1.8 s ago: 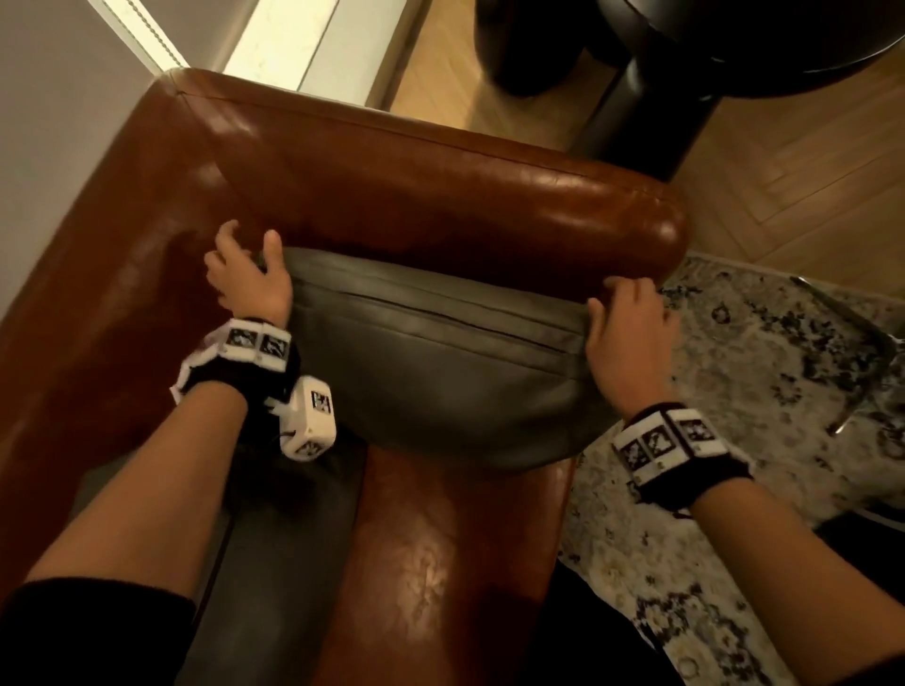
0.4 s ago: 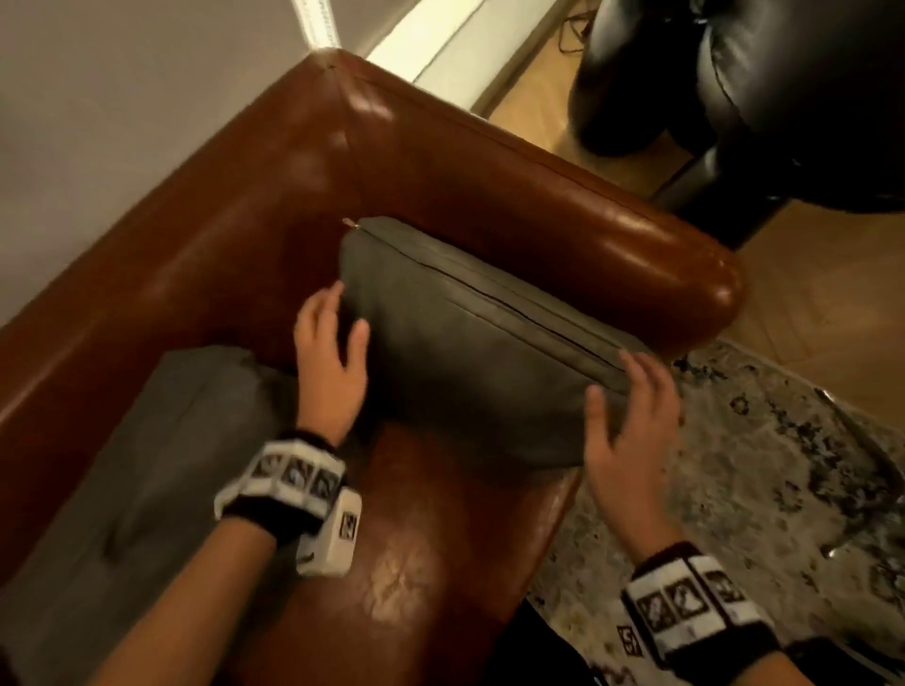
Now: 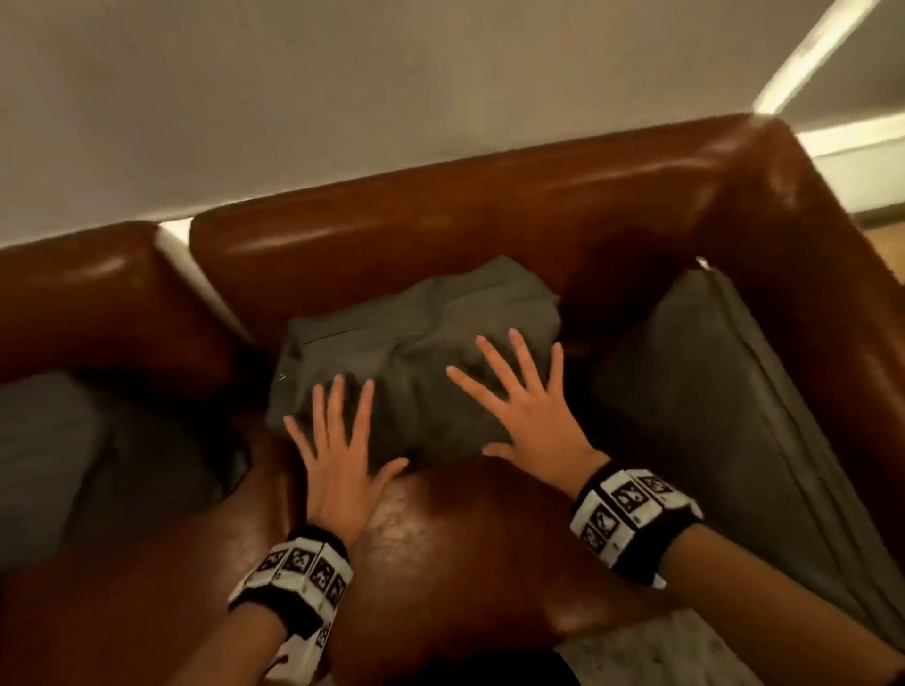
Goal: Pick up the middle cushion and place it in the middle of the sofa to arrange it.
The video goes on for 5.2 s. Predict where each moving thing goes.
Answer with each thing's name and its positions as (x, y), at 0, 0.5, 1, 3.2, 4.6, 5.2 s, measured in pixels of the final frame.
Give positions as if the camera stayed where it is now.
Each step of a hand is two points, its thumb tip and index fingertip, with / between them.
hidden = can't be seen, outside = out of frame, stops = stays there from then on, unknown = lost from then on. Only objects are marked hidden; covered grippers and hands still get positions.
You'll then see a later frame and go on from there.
grey zippered cushion: (421, 365) (401, 332) (413, 336) (402, 376) (396, 341) (403, 354)
left hand: (409, 464)/(372, 387) (395, 386)/(353, 314) (419, 473)/(420, 415) (233, 418)/(207, 402) (411, 387)/(388, 357) (395, 337)/(391, 301)
right hand: (488, 462)/(458, 367) (476, 405)/(422, 307) (492, 443)/(411, 401) (559, 369)/(573, 345) (416, 388)/(405, 358) (383, 314)/(379, 285)

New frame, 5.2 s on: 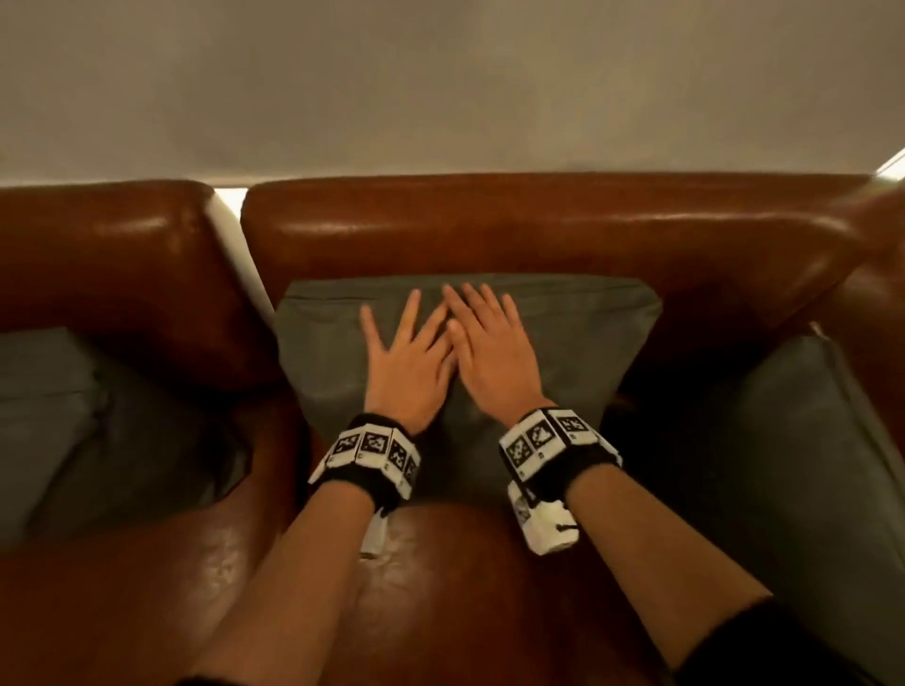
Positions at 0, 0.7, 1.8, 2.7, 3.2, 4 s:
grey zippered cushion: (467, 375) (473, 392) (477, 387) stops
left hand: (456, 353)/(455, 311) (277, 328)/(290, 342) (272, 300)/(277, 334) (264, 356)/(242, 354) (282, 364)/(248, 348) (272, 301)/(274, 332)
right hand: (451, 323)/(447, 290) (666, 322)/(652, 338) (649, 301)/(651, 321) (656, 338)/(655, 353) (654, 349)/(681, 352) (645, 292)/(648, 315)

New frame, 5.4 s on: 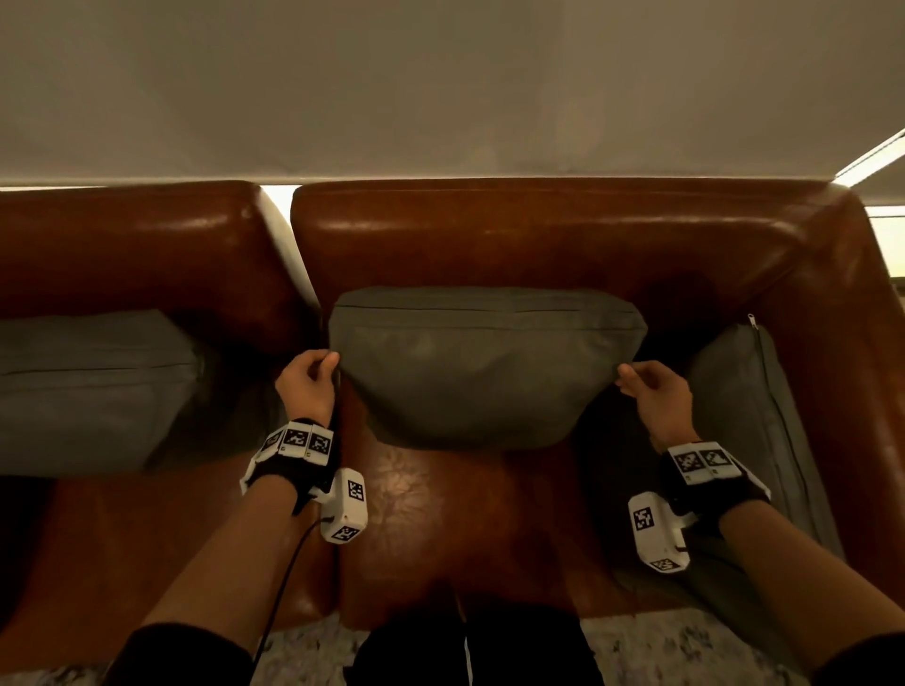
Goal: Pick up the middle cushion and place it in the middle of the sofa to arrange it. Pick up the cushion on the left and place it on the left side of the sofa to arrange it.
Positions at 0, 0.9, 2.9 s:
grey zippered cushion: (484, 365) (485, 361) (437, 375)
left hand: (332, 353)/(330, 355) (334, 300)/(316, 295) outside
right hand: (621, 366)/(618, 374) (630, 310)/(648, 308) (114, 488)/(79, 389)

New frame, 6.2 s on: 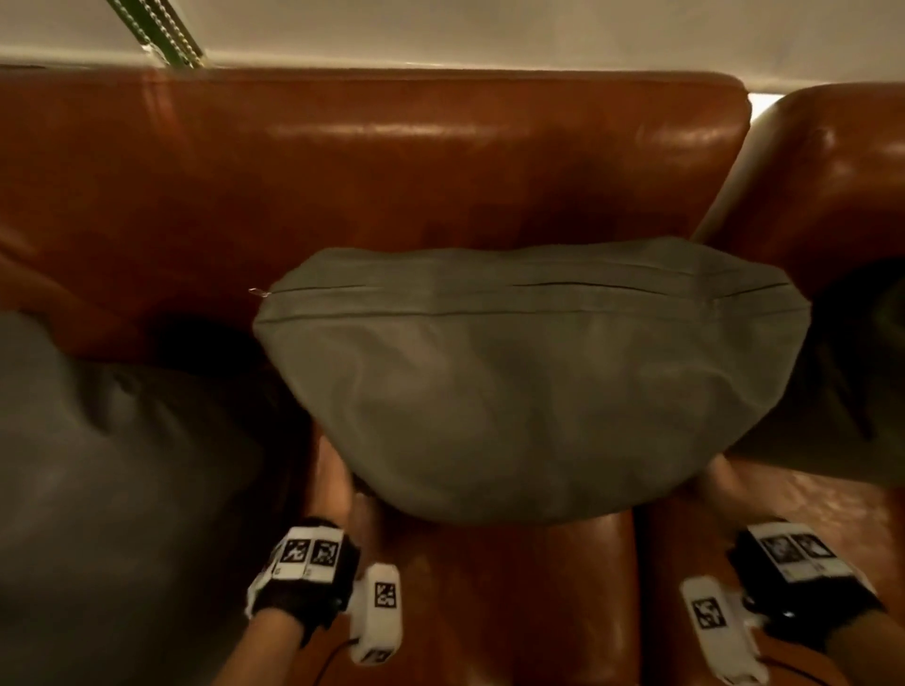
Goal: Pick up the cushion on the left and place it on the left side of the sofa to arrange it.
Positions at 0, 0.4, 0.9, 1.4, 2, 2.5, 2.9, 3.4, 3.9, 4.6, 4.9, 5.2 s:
grey zippered cushion: hidden hidden hidden (522, 359) (517, 317) (517, 327) (517, 334) (521, 348) (511, 361) (481, 370) (502, 378) (503, 337)

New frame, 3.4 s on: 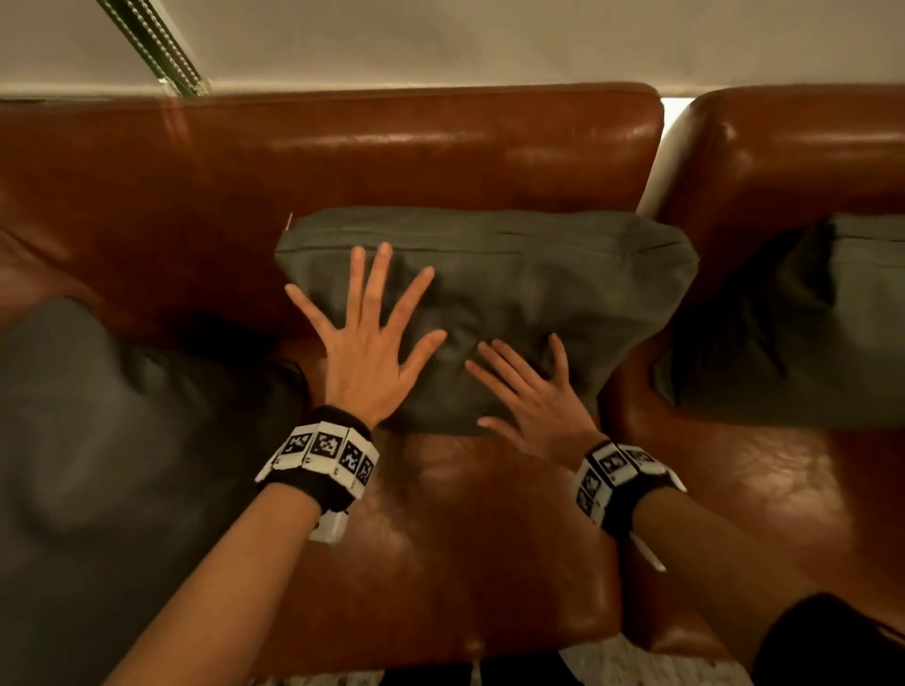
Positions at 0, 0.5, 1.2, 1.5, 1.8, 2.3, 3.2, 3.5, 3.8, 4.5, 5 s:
grey zippered cushion: (485, 311) (477, 322) (452, 328) (469, 333) (475, 312) (469, 297) (465, 334) stops
left hand: (442, 328)/(426, 265) (303, 252)/(266, 235) (223, 234)/(234, 278) (334, 323)/(267, 268) (422, 417)/(446, 334) (442, 391)/(444, 311) (226, 289)/(214, 295) (286, 244)/(279, 275) (258, 247)/(283, 276) (285, 277)/(291, 291) (271, 259)/(282, 286)
right hand: (482, 416)/(472, 356) (631, 264)/(669, 231) (657, 233)/(633, 269) (603, 330)/(644, 276) (513, 427)/(487, 344) (488, 395)/(486, 316) (681, 292)/(686, 299) (641, 254)/(655, 284) (672, 243)/(646, 269) (660, 264)/(639, 286) (651, 266)/(640, 282)

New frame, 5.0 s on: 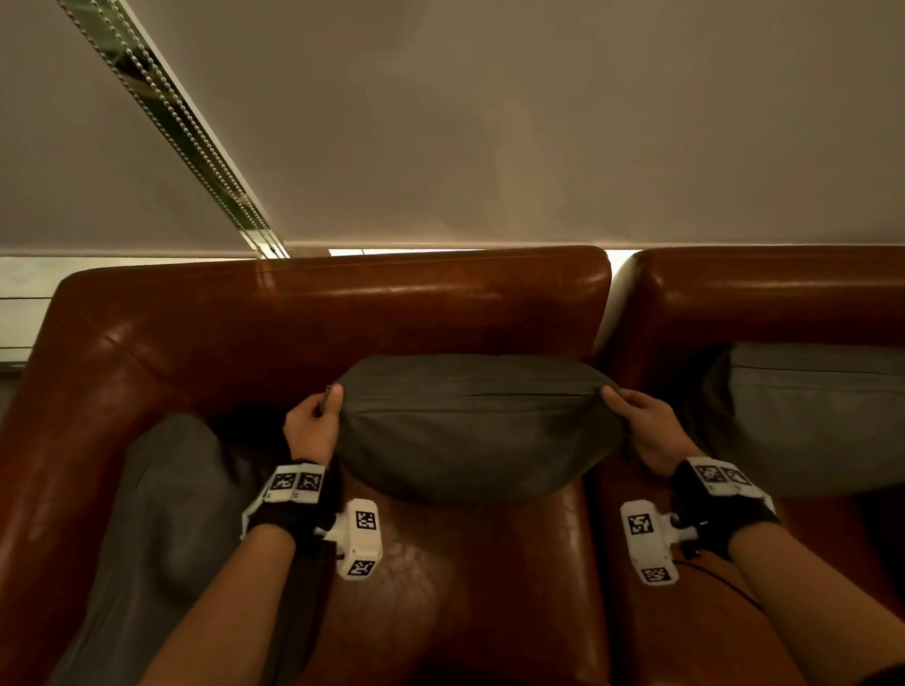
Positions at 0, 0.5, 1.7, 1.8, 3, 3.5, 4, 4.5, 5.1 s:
left hand: (336, 386)/(340, 401) (324, 364)/(338, 388) (340, 382)/(347, 396) (335, 378)/(342, 394) (422, 494)/(434, 409) (365, 422)/(329, 393) (370, 376)/(352, 354) (327, 373)/(338, 391) (325, 388)/(333, 412)
right hand: (601, 390)/(597, 396) (591, 356)/(579, 382) (609, 377)/(605, 388) (602, 368)/(599, 376) (480, 508)/(450, 458) (581, 418)/(586, 384) (562, 375)/(576, 367) (622, 373)/(604, 380) (613, 388)/(606, 408)

